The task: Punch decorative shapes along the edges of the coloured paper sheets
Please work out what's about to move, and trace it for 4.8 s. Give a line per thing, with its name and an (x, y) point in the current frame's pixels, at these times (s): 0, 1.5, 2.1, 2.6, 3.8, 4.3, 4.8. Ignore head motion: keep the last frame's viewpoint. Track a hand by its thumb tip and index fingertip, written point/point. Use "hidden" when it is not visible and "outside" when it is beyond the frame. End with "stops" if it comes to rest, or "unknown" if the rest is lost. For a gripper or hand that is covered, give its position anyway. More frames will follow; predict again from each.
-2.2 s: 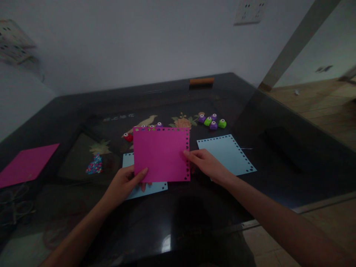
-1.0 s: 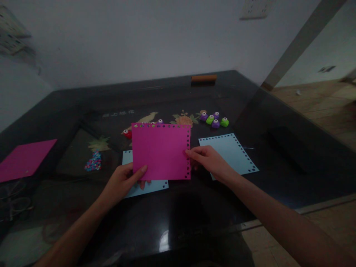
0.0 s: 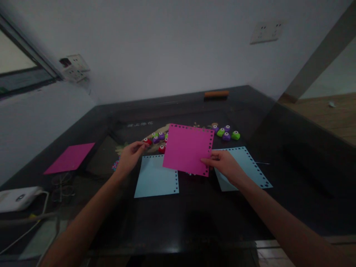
magenta paper sheet with punched edges: (188, 149) (195, 142) (197, 141) (205, 131) (188, 135) (184, 134) (182, 136)
small red craft punch: (147, 141) (146, 140) (144, 141) (175, 157) (187, 175) (186, 175) (185, 172)
left hand: (146, 146)/(148, 146) (151, 141)/(148, 137) (151, 143)/(148, 140) (175, 156)/(176, 149) (192, 184)/(189, 174) (191, 179)/(189, 173) (189, 174)/(188, 171)
right hand: (199, 160)/(201, 162) (206, 154)/(205, 153) (207, 152)/(206, 151) (211, 147)/(211, 147) (197, 157)/(197, 155) (195, 161)/(195, 158) (191, 163)/(192, 162)

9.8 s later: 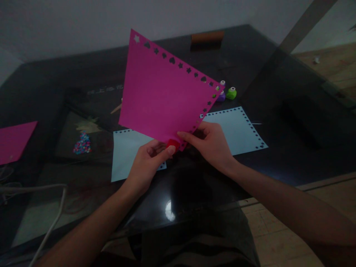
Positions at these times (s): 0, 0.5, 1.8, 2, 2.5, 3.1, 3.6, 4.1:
magenta paper sheet with punched edges: (164, 92) (163, 91) (165, 93) (164, 94) (166, 94) (169, 86) (180, 79) (180, 78)
left hand: (175, 148)/(176, 141) (176, 148)/(177, 139) (176, 145)/(178, 140) (176, 144)/(178, 139) (178, 145)/(178, 138) (180, 146)/(177, 140) (173, 151)/(177, 137) (168, 152)/(177, 136)
right hand: (175, 132)/(180, 138) (175, 133)/(179, 137) (175, 134)/(179, 137) (175, 135)/(178, 136) (177, 132)/(180, 135) (178, 130)/(181, 132) (186, 123)/(190, 127) (186, 122)/(190, 127)

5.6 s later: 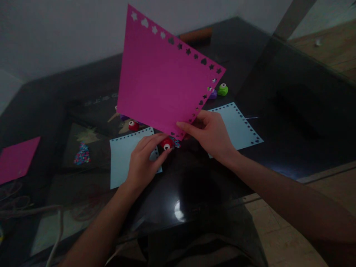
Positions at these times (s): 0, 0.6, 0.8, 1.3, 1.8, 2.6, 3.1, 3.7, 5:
magenta paper sheet with punched edges: (164, 77) (163, 76) (167, 78) (161, 96) (208, 79) (264, 77) (254, 82) (221, 111) (225, 127)
small red craft punch: (167, 145) (156, 141) (159, 144) (158, 141) (155, 140) (190, 98) (203, 82) hidden (202, 84)
left hand: (169, 148)/(169, 136) (153, 137)/(160, 133) (152, 138)/(162, 137) (160, 141)/(161, 135) (164, 144)/(162, 138) unknown
right hand: (176, 123)/(180, 127) (176, 123)/(181, 127) (177, 122)/(181, 127) (181, 116)/(179, 120) (231, 91)/(232, 85) (292, 92)/(284, 90) (286, 95)/(280, 91) (258, 107)/(252, 106) (249, 119)/(247, 114)

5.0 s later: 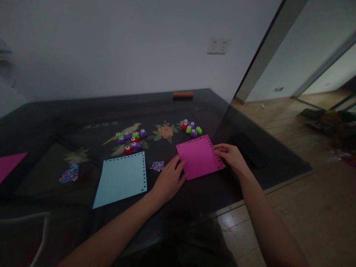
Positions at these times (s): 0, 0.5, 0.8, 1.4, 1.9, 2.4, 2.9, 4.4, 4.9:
left hand: (185, 174)/(187, 163) (185, 175)/(187, 162) (185, 173)/(187, 162) (185, 173)/(187, 162) (185, 173)/(188, 162) (185, 173)/(191, 162) (111, 159)/(117, 153) (116, 173)/(113, 158) (114, 173)/(110, 160)
right hand: (213, 152)/(213, 149) (212, 152)/(213, 148) (212, 152)/(212, 149) (213, 152)/(213, 148) (214, 153)/(213, 151) (217, 148)/(215, 150) (215, 145)/(213, 147) (140, 164)/(142, 156) (140, 163)/(145, 161)

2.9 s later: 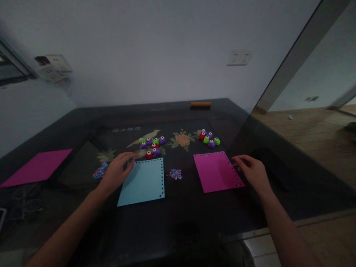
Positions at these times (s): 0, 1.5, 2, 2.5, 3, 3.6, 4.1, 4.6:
light blue paper sheet with punched edges: (144, 181) (144, 181) (144, 180) (140, 173) (143, 166) (140, 161) (115, 146) (111, 145)
left hand: (136, 162)/(140, 157) (137, 176)/(135, 160) (136, 175)/(134, 163) (128, 162)/(124, 157) (138, 180)/(139, 176) (141, 179)/(136, 188) (129, 162)/(124, 163) (125, 161)/(123, 162)
right hand: (235, 159)/(233, 160) (158, 169)/(161, 162) (159, 168)/(163, 167) (157, 160)/(164, 162) (158, 152)/(165, 154) (159, 146)/(162, 151) (171, 134)/(171, 141) (167, 142)/(168, 146)

